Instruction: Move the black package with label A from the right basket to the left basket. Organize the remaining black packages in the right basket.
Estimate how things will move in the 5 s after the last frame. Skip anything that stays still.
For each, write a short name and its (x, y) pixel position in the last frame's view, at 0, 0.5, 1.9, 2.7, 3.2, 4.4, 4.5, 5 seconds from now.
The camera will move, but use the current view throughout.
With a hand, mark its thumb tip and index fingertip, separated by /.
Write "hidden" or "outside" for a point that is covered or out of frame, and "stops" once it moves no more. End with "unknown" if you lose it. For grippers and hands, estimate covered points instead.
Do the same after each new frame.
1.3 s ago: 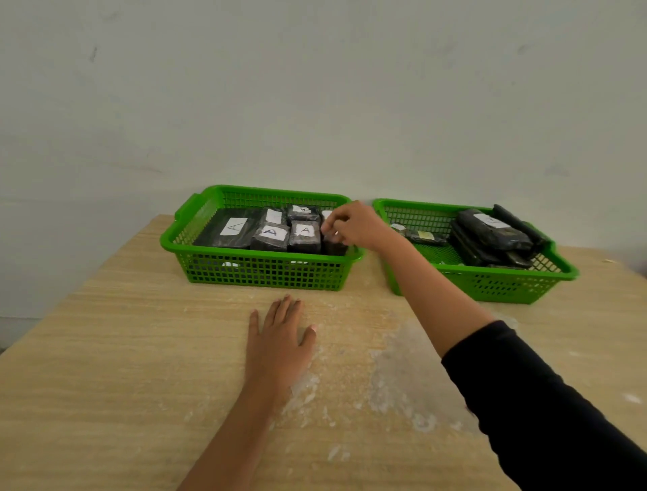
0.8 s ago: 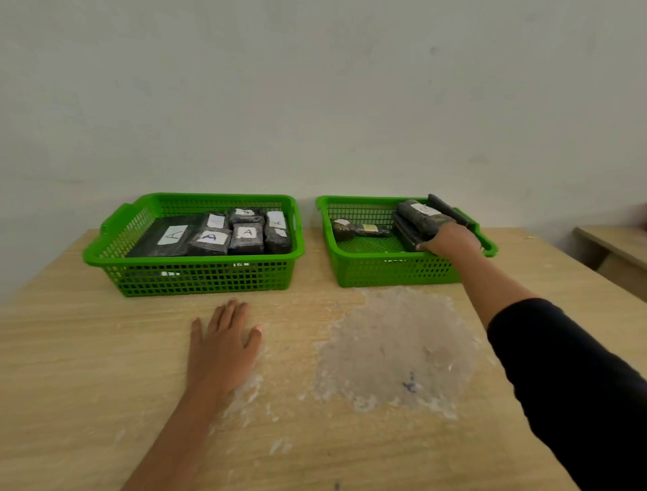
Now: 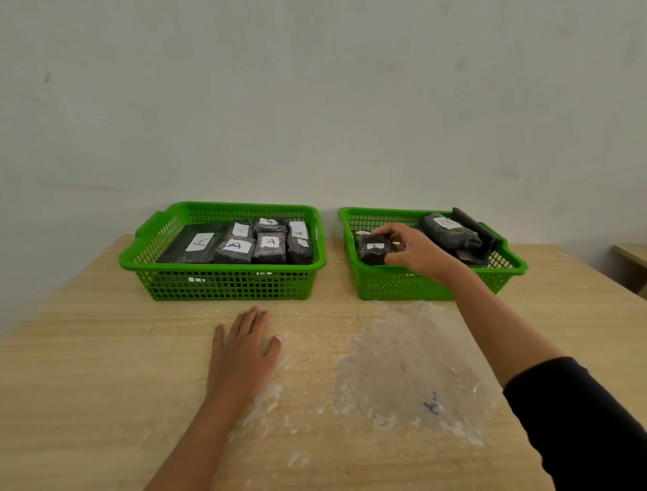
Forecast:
small black package with label A: (374, 248) (332, 222) hidden hidden hidden hidden hidden hidden
thick black package with label B: (449, 231) (449, 231) (449, 231) (435, 229) (377, 255) (370, 256) stops
slim black package with white label: hidden hidden hidden hidden (453, 242) (421, 225) (401, 241) (392, 257)
right hand: (386, 260)/(372, 236) (339, 240)/(340, 210) (320, 222)/(319, 226) (441, 245)/(453, 235) (384, 262)/(396, 253) (430, 234)/(430, 229) (411, 245)/(412, 243) (399, 263)/(404, 265)

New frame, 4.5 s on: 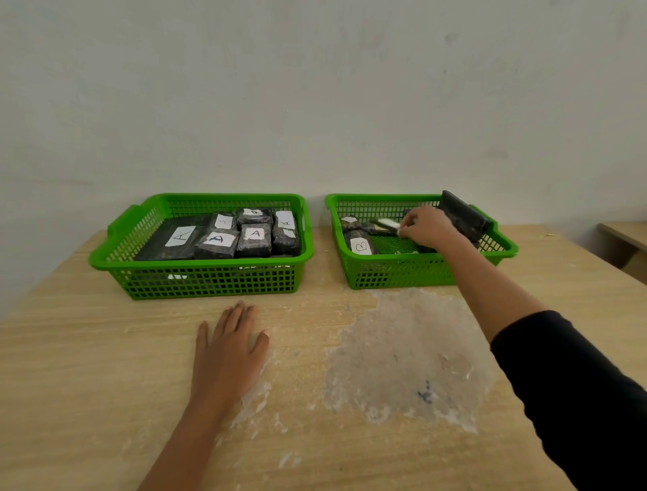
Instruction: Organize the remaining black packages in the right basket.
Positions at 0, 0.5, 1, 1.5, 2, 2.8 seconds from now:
slim black package with white label: (390, 227) (381, 244) stops
long flat black package with white label: (465, 214) (465, 214) (457, 208) (436, 220) (425, 221) (403, 241)
right hand: (401, 231)/(401, 228) (389, 250)/(394, 252) (461, 226)/(481, 210) (444, 242)/(454, 229) (433, 234)/(442, 231) (411, 252)/(418, 244)

